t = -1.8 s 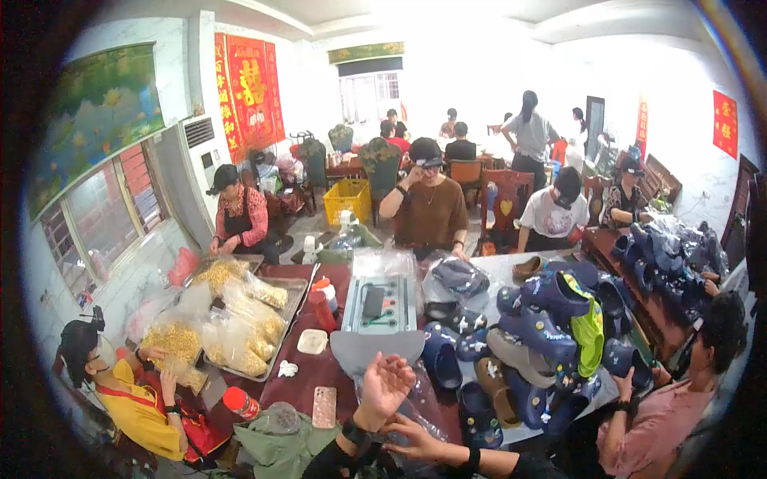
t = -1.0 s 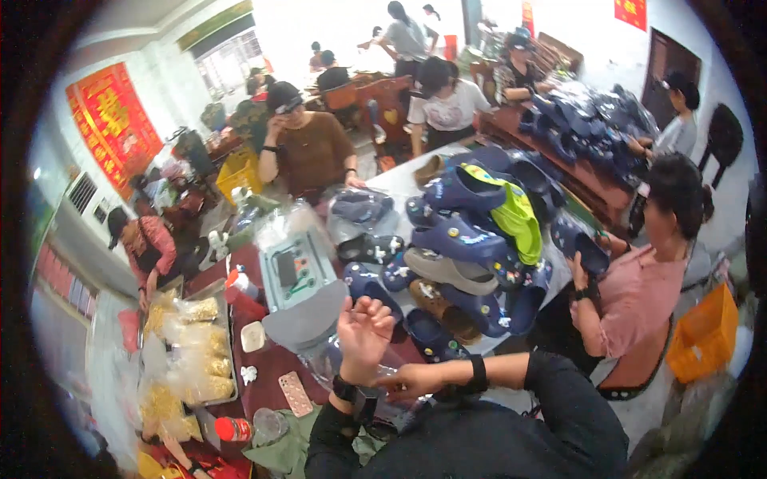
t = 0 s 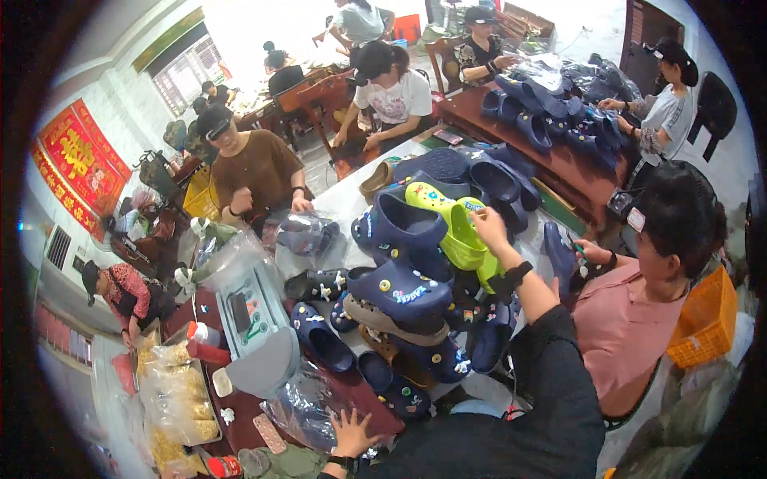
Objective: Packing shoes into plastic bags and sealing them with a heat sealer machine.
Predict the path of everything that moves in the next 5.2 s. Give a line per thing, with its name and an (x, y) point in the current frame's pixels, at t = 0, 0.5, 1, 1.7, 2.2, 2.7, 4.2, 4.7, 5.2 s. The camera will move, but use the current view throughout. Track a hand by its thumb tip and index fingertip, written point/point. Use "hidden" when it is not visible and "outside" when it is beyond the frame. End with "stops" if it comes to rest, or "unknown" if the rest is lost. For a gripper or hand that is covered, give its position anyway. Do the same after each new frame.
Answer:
navy clog with small charms: (494, 187) (494, 183) (498, 187) (512, 160) (412, 326) (452, 448) (353, 421) (334, 408) (337, 408)
clear plastic bag with navy clog: (307, 410) (307, 410) (307, 410) (307, 410) (307, 410) (307, 410) (329, 409) stops
lime green clog: (446, 205) (463, 222) stops
left hand: (382, 437)/(370, 414) (384, 444)/(379, 430) (390, 449)/(385, 437) (379, 449)/(380, 437) (359, 464)/(336, 447) (358, 449)/(325, 439) (362, 444)/(333, 435) (356, 447)/(327, 440) (363, 452)/(355, 449)
right hand: (470, 212)/(477, 213) (517, 199)/(529, 191) (512, 198)/(524, 199) (547, 172)/(562, 170) (504, 335)/(496, 339) (511, 438)/(513, 442) (399, 443)/(391, 450) (375, 433)/(372, 437) (385, 426)/(396, 428)

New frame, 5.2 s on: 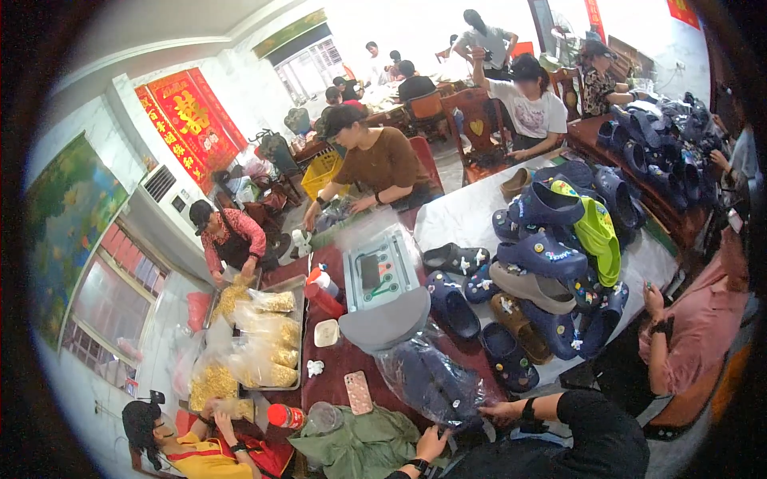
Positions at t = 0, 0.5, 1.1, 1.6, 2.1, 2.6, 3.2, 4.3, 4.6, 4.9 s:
navy clog with small charms: (443, 378) (444, 380) (450, 394) (449, 408) (438, 388) (469, 430) (459, 439) (351, 455) (358, 478) outside
clear plastic bag with navy clog: (431, 381) (435, 382) (437, 385) (426, 403) (425, 389) (462, 439) (450, 447) (347, 466) outside outside
left hand: (449, 430)/(439, 428) (451, 432)/(443, 430) (420, 417)/(422, 426) (355, 416)/(358, 421) (366, 419)/(367, 425) (464, 448)/(463, 452) (402, 446)/(403, 439) outside outside outside
right hand: (478, 409)/(482, 416) (491, 411)/(506, 398) (475, 376)/(480, 376) (465, 344)/(478, 355) (481, 336)/(494, 340) (504, 423)/(450, 407) (493, 435)/(464, 398) (365, 463)/(360, 429) outside/(376, 460) (405, 477)/(426, 465)

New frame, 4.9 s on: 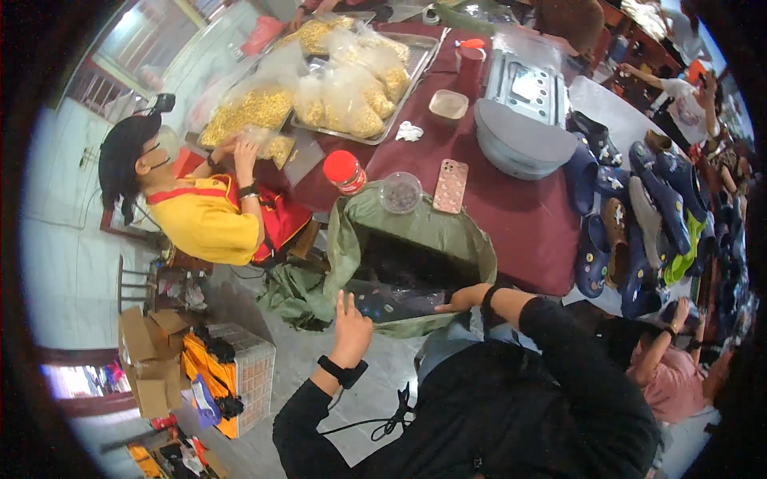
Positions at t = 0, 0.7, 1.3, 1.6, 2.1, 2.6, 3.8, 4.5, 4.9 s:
green woven sack: (410, 261) (403, 270) (406, 258) (414, 258) (421, 257) (428, 265) (418, 266) (419, 259) (424, 265)
left hand: (364, 323)/(360, 320) (374, 312)/(369, 311) (390, 319)/(386, 311) (403, 310)/(396, 310) (402, 319)/(400, 323) (425, 315)/(420, 315) (418, 336)/(415, 331) (414, 326)/(405, 318) (404, 305)/(398, 299)
right hand: (437, 310)/(454, 305) (483, 281)/(483, 281) (482, 281)/(481, 280) (481, 281)/(479, 280) (494, 278)/(490, 274) (514, 278)/(510, 270) (476, 306)/(473, 303) (485, 295)/(485, 295) (569, 263)/(571, 254)

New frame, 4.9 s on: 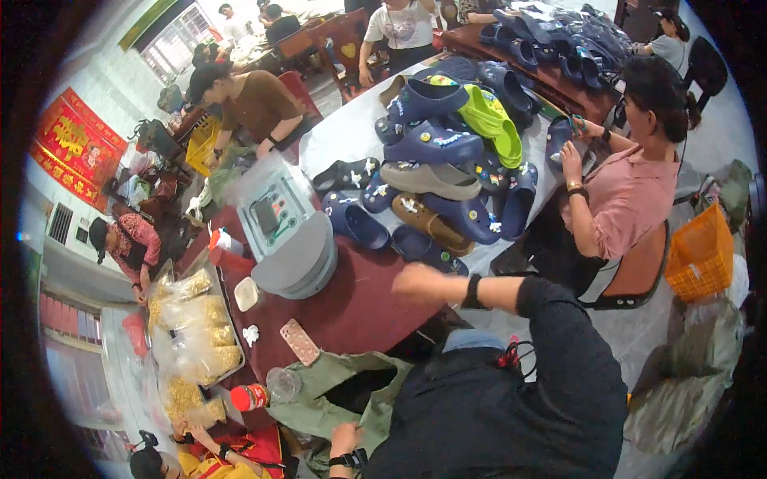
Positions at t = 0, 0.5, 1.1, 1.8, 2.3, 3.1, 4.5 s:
green woven sack: (348, 395) (343, 400) (347, 400) (355, 369) hidden hidden hidden
left hand: (363, 430)/(358, 429) (372, 420)/(367, 418) (377, 416)/(377, 415) (352, 369)/(350, 365) (393, 317)/(397, 312) (625, 379)/(626, 376) (715, 255)/(714, 254)
right hand: (409, 297)/(403, 290) (465, 137)/(465, 147) (474, 133)/(470, 138) (455, 148)/(472, 153) (455, 285)/(453, 285) (585, 400)/(581, 394) (704, 279)/(698, 278)

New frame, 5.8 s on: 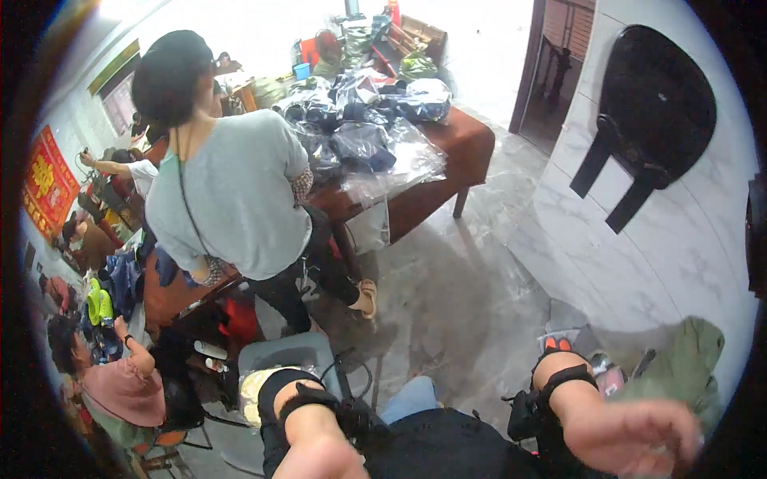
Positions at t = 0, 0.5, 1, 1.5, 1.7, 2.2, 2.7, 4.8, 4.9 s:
bagged pair of navy clogs: (363, 146) (363, 146) (363, 146) (370, 145) (366, 144) (366, 115) (309, 105) hidden hidden
stack of clear plastic bags: (395, 174) (395, 174) (395, 174) (395, 174) (395, 174) (399, 172) (394, 161) (381, 84) (375, 90)

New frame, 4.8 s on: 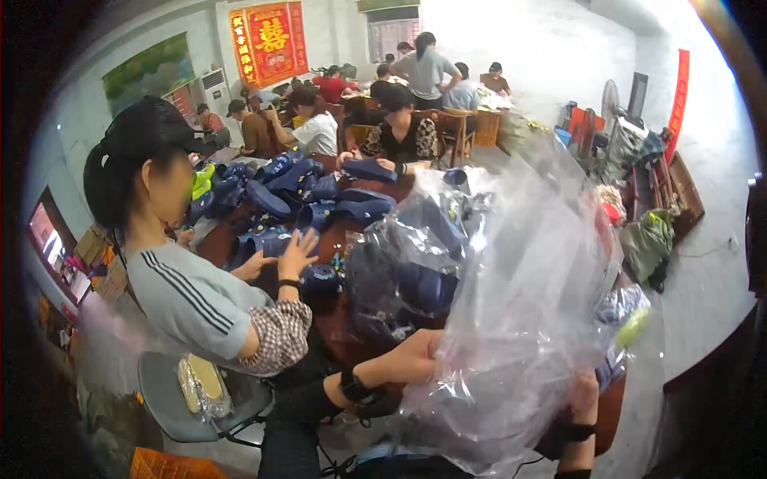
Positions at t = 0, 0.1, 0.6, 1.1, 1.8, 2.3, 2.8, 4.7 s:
stack of clear plastic bags: (521, 311) (502, 306) (479, 237) (487, 200) (503, 255) (487, 267) (488, 279) (410, 346)
left hand: (456, 371)/(469, 355) (451, 335)/(467, 319) (431, 295)/(435, 288) (432, 306)/(434, 301) (420, 307)/(425, 300) (422, 306)/(425, 300) (424, 307)/(428, 301) (395, 322)/(416, 316)
right hand: (577, 370)/(567, 372) (575, 359)/(568, 364) (569, 301)/(578, 288) (492, 197)/(487, 178) (545, 339)/(554, 333) (551, 346)/(557, 337) (622, 291)/(622, 285) (495, 246)/(489, 226)

